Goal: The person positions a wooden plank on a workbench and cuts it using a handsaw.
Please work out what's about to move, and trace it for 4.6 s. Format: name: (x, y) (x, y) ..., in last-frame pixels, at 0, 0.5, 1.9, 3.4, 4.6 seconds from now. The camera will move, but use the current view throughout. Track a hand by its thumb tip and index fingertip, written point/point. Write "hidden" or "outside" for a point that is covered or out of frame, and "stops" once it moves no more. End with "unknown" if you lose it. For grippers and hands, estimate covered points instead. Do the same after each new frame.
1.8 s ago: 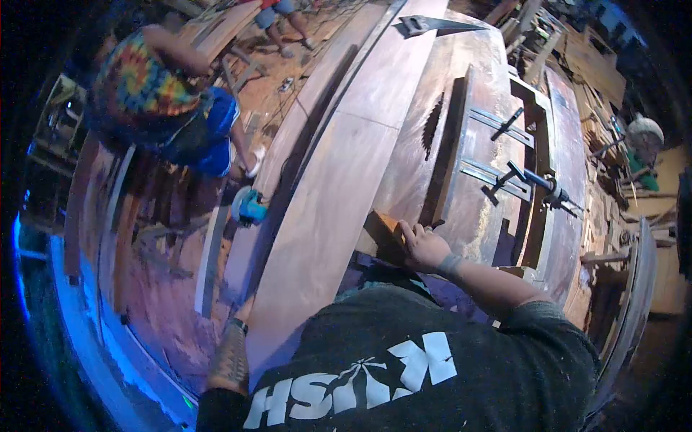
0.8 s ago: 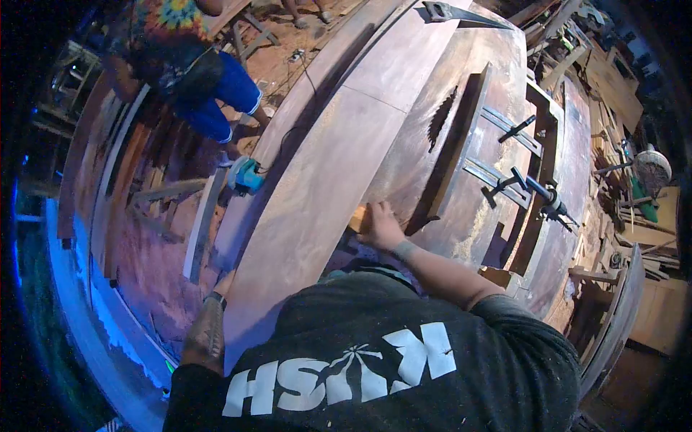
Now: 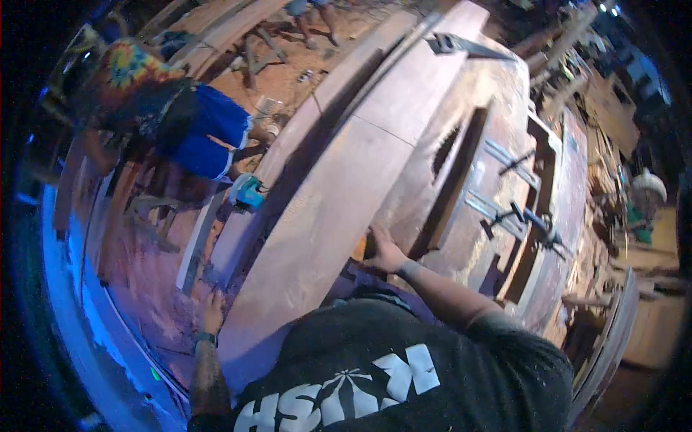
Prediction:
long wooden plank: (376, 140) (305, 193) (236, 332) (215, 248) (338, 124)
left hand: (219, 292)/(222, 296) (228, 358)/(213, 355) outside (154, 309)/(158, 308) (205, 193)/(206, 194)
right hand: (362, 263)/(370, 222) (287, 278)/(283, 268) (218, 346)/(220, 341) (223, 336)/(243, 336) (279, 195)/(309, 186)

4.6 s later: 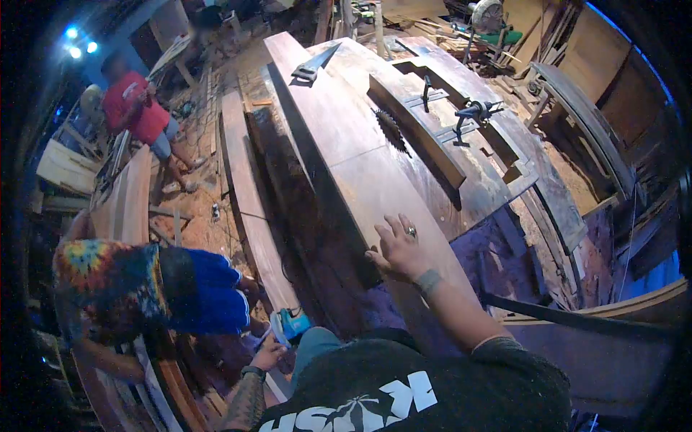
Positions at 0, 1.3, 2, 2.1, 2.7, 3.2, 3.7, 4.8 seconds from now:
long wooden plank: (361, 162) (349, 144) (347, 158) (348, 158) (339, 130) (340, 140) (352, 141) (372, 148)
left hand: (284, 349)/(285, 350) (252, 163)/(255, 167) (279, 87)/(280, 91) (279, 85)/(279, 89) (277, 64)/(275, 63) (288, 64)/(283, 59) (295, 54)/(294, 56) (333, 43)/(340, 33)
right hand: (370, 255)/(380, 226) (318, 143)/(332, 131) (326, 139)/(343, 127) (327, 138)/(346, 126) (308, 111)/(327, 102) (295, 112)/(313, 97) (302, 109)/(320, 90) (298, 99)/(314, 89)

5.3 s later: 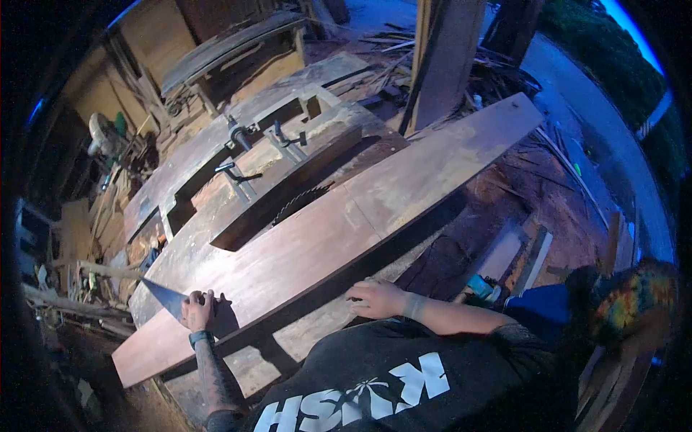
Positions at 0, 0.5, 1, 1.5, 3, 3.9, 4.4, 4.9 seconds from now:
handsaw: (184, 308) (192, 308) (253, 366) (376, 287) (430, 320) (445, 308) (452, 317) (453, 319)
left hand: (210, 295)/(199, 291) (239, 335)/(220, 314) (289, 391)/(283, 380) (318, 360)/(333, 356) (408, 283)/(406, 278) (439, 292)/(455, 289) (441, 291)/(455, 284) (376, 278)/(354, 260)
right hand: (354, 312)/(349, 298) (319, 329)/(320, 320) (283, 369)/(273, 364) (398, 365)/(423, 342) (447, 357)/(460, 330) (479, 372)/(481, 349) stops

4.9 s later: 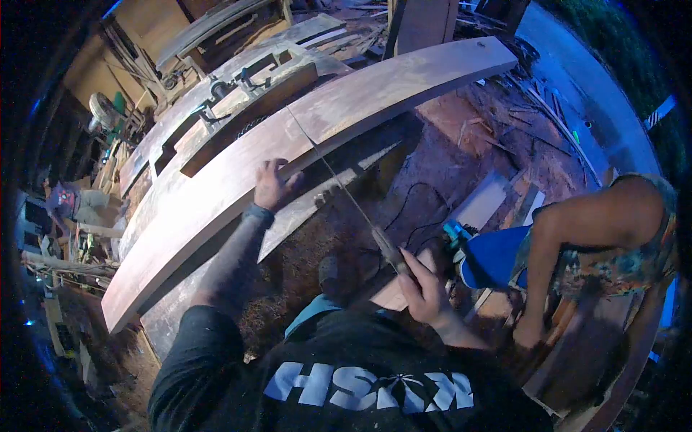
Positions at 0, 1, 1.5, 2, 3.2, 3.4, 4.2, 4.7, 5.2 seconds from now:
handsaw: (348, 194) (335, 180) (335, 172) (341, 181) (336, 177) (350, 200) (337, 178) (337, 176) (332, 171)
left hand: (302, 178)/(283, 163) (285, 170)/(270, 160) (285, 172)/(271, 162) (286, 172)/(278, 167) (287, 172)/(269, 161) (288, 171)/(270, 160) (289, 172)/(281, 167) (287, 172)/(276, 166) (289, 172)/(271, 164)
right hand: (400, 272)/(400, 250) (384, 255)/(385, 238) (379, 244)/(381, 227) (384, 253)/(385, 238) (379, 247)/(380, 231) (395, 268)/(394, 251) (378, 243)/(379, 227) (379, 241)/(379, 226) (374, 237)/(373, 221)

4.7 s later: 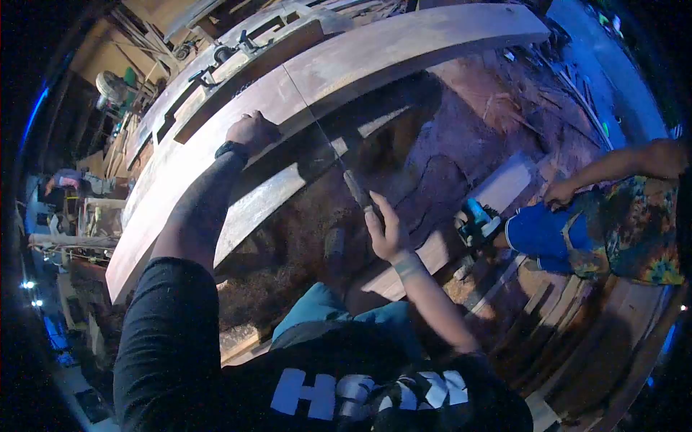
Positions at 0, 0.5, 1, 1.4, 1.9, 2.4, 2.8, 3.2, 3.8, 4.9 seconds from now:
handsaw: (327, 138) (321, 132) (330, 151) (321, 138) (323, 143) (329, 158) (332, 157) (330, 145) (341, 169) (342, 180)
left hand: (276, 135)/(265, 128) (277, 135)/(259, 126) (276, 134)/(265, 129) (277, 134)/(269, 127) (394, 273)/(401, 230) (409, 291)/(417, 243) (404, 271)/(398, 237) (403, 255)/(393, 224) (417, 293)/(410, 259) (405, 282)/(393, 253)
right hand: (375, 219)/(377, 200) (368, 214)/(369, 194) (377, 233)/(381, 212) (365, 219)/(369, 197) (377, 257)/(379, 238) (385, 269)/(387, 249) (386, 261)/(382, 253) (381, 246)/(377, 240) (395, 276)/(390, 267) (399, 286)/(395, 279)

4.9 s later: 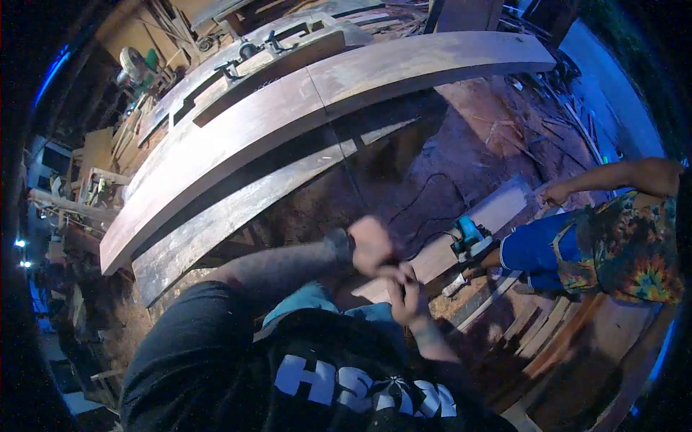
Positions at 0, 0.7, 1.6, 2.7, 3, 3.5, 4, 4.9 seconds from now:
handsaw: (349, 171) (338, 135) (338, 133) (341, 147) (340, 135) (348, 155) (348, 157) (349, 148)
left hand: (397, 271)/(388, 245) (388, 215)/(382, 198) (383, 205)/(373, 186) (384, 231)/(369, 215) (382, 209)/(376, 194) (387, 247)/(395, 232) (391, 252)/(390, 239) (392, 236)/(394, 221)
right hand: (391, 273)/(387, 265) (376, 230)/(379, 221) (369, 214)/(373, 210) (375, 274)/(392, 255) (373, 247)/(387, 236) (377, 267)/(393, 254) (382, 278)/(391, 261) (380, 258)/(387, 249)

